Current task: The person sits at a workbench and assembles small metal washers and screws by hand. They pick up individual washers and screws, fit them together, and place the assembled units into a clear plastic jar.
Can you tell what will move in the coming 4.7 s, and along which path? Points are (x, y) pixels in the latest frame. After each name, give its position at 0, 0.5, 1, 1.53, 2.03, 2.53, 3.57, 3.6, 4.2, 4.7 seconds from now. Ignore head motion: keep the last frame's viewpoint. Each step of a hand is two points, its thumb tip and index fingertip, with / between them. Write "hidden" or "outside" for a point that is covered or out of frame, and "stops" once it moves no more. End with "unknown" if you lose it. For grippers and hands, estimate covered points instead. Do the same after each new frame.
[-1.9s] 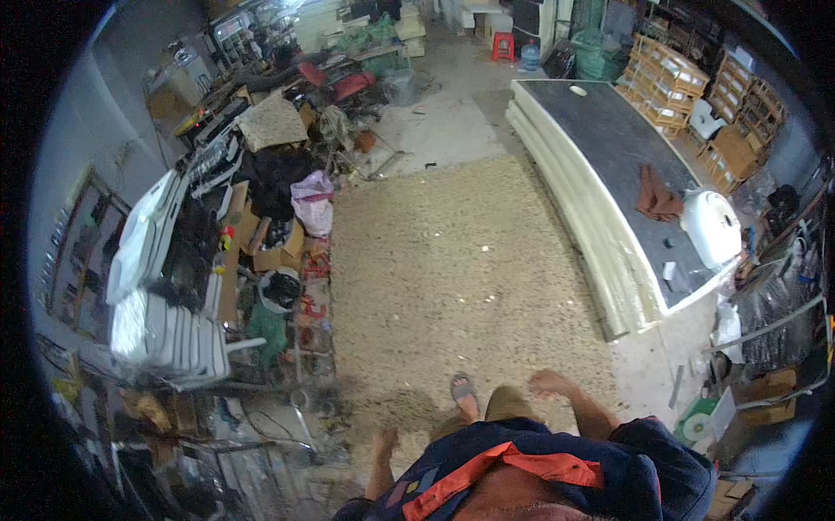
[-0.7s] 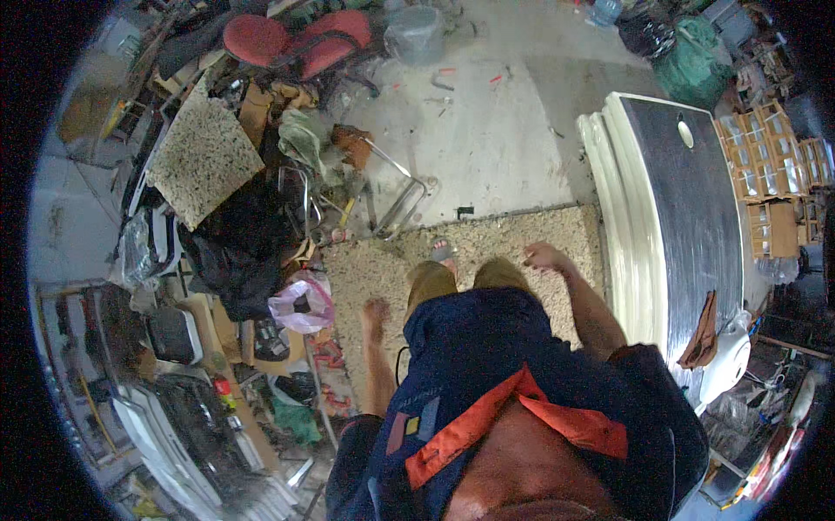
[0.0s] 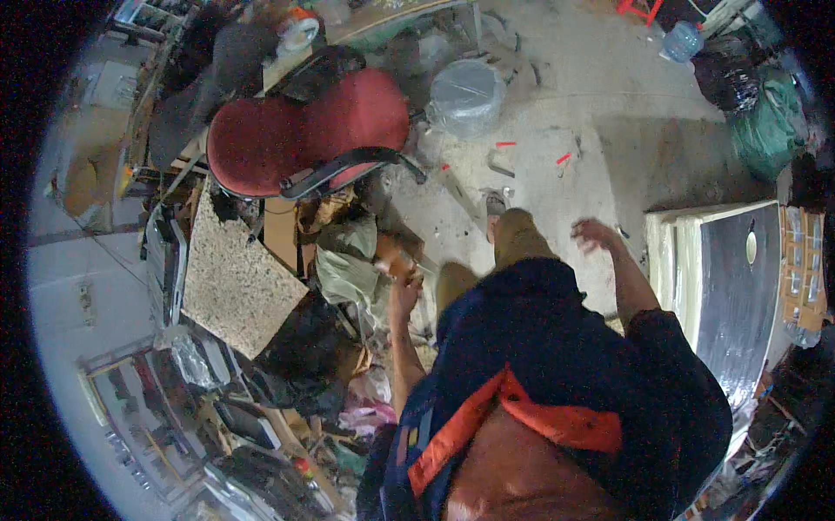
handful of metal washers: hidden hidden hidden hidden hidden (393, 4) (382, 7) (383, 6) (378, 5) (372, 5)
left hand: (417, 275)/(414, 271) (390, 79)/(385, 80) (386, 18)/(384, 16) (383, 13)/(382, 6) (393, 7)/(396, 3) (392, 4)/(396, 2) (379, 2)/(385, 3) (378, 1)/(384, 3) (378, 1)/outside outside
right hand: (573, 229)/(572, 228) (555, 43)/(549, 45) outside outside (406, 9)/(410, 5) (395, 3)/(398, 1) (388, 2)/outside (385, 1)/outside outside outside

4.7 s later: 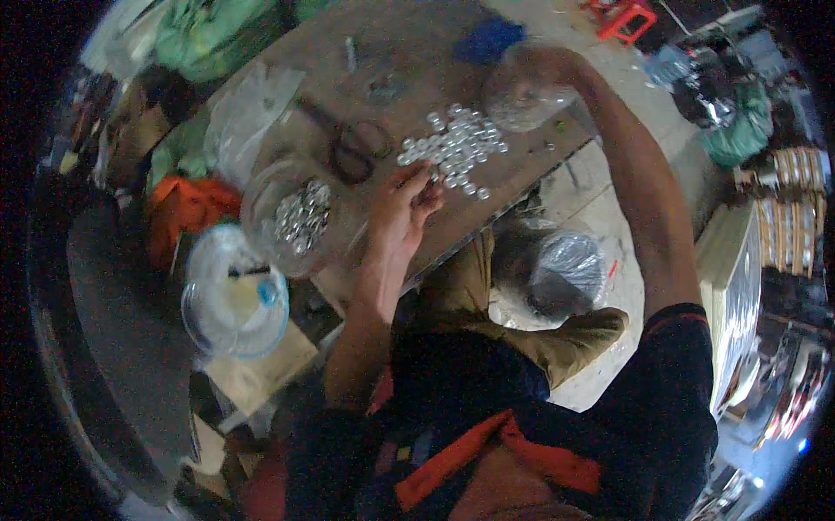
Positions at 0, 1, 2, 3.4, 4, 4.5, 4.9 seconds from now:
metal washer with screw: hidden hidden (424, 172) (419, 167) (421, 176) (315, 182) hidden
left hand: (426, 170)/(430, 165) (428, 177)/(428, 174) (414, 175)/(415, 169) (409, 166)/(413, 168) (416, 168)/(421, 166) (410, 169)/(421, 164) (417, 174)/(417, 168)
right hand: (530, 83)/(519, 69) (538, 45)/(534, 48) (432, 180)/(431, 171) (434, 177)/(430, 182) (434, 177)/(437, 175) (334, 182)/(341, 166) (437, 155)/(427, 159)

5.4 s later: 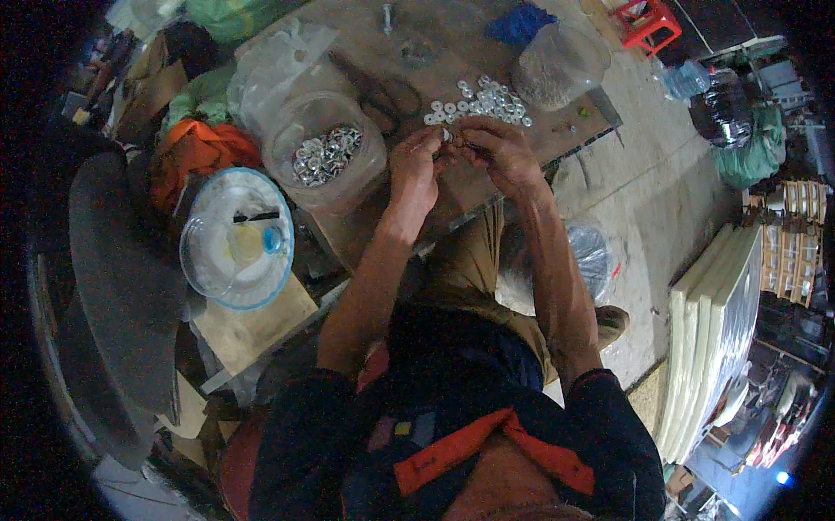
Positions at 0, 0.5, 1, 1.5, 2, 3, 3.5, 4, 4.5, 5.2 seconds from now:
left hand: (441, 130)/(442, 128) (441, 128)/(442, 126) (442, 132)/(446, 133) (437, 125)/(446, 129) (429, 120)/(432, 113) (438, 129)/(444, 131) (431, 128)/(441, 132) (457, 141)/(458, 135) (450, 134)/(452, 131) (445, 131)/(445, 131)
right hand: (467, 128)/(460, 123) (471, 133)/(464, 129) (460, 136)/(459, 132) (451, 136)/(453, 133) (360, 115)/(361, 103) (459, 135)/(454, 131) (466, 117)/(460, 117) (389, 106)/(382, 98) (482, 132)/(478, 133) (475, 129)/(468, 130)

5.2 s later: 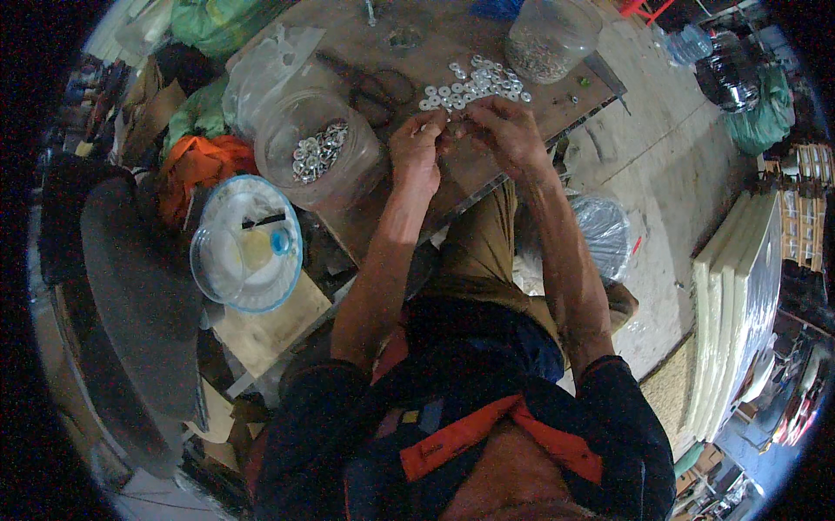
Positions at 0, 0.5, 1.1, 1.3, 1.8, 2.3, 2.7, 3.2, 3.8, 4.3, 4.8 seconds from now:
metal washer with screw: (445, 117) (447, 114) (452, 109) (399, 82) hidden hidden hidden hidden hidden hidden hidden
right hand: (471, 109)/(464, 111) (460, 117)/(456, 119) (457, 112)/(458, 108) (409, 95)/(410, 89) (457, 87)/(453, 89) (462, 107)/(464, 111) (456, 120)/(455, 119) (444, 104)/(448, 104) (457, 86)/(450, 85) (465, 113)/(459, 110) (464, 113)/(466, 114)

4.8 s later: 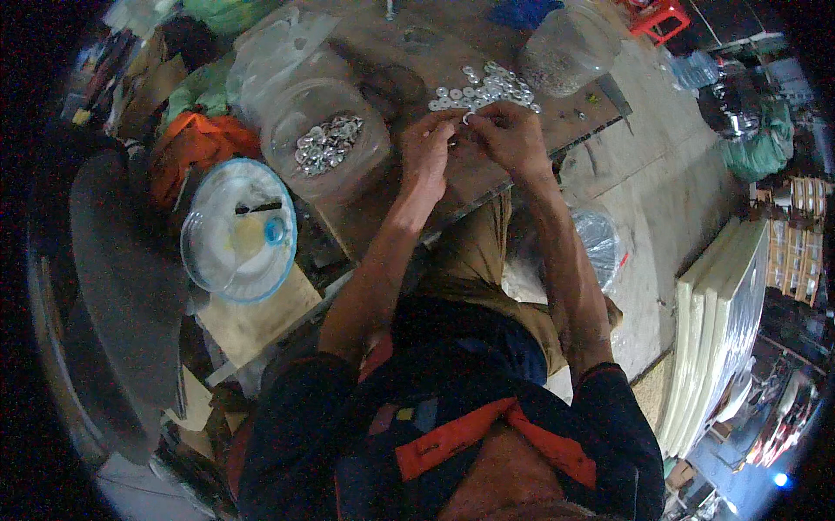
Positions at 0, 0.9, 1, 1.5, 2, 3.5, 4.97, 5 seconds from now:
metal washer with screw: hidden (454, 120) (458, 118) (465, 117) (471, 116) hidden hidden hidden
metal washer with screw: hidden hidden hidden hidden hidden (473, 118) (360, 96) (339, 109)
right hand: (474, 118)/(475, 119) (498, 109)/(489, 110) (492, 116)/(484, 116) (477, 120)/(471, 117) (476, 123)/(471, 115) (486, 117)/(482, 115) (397, 102)/(404, 90) (377, 109)/(385, 100)

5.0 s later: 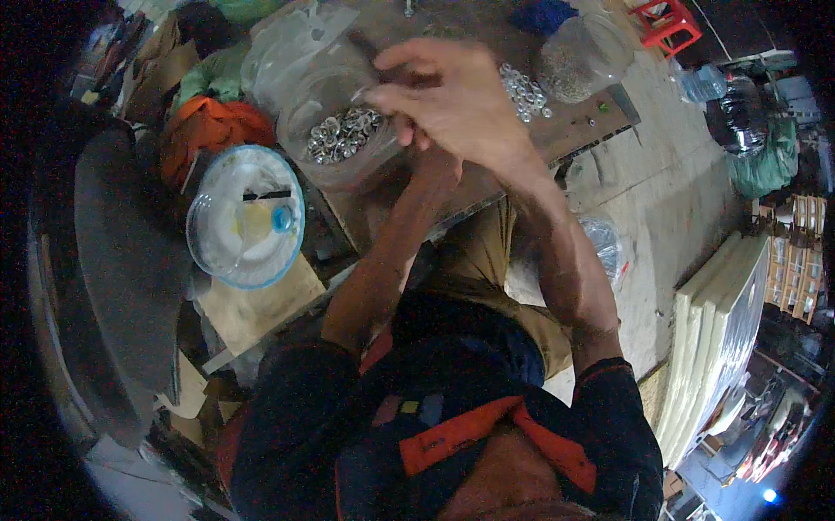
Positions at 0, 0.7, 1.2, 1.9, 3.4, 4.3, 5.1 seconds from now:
left hand: (459, 119)/(460, 111) (474, 115)/(476, 112) (478, 121)/(478, 112) (461, 131)/(467, 115) (478, 117)/(478, 118) (471, 115)/(473, 109) (472, 118)/(471, 99)
right hand: (396, 97)/(403, 89) (493, 118)/(493, 115) (491, 113)/(493, 109) (604, 12)/(602, 9) (607, 25)/(601, 24) (486, 117)/(488, 114) (385, 81)/(387, 73)

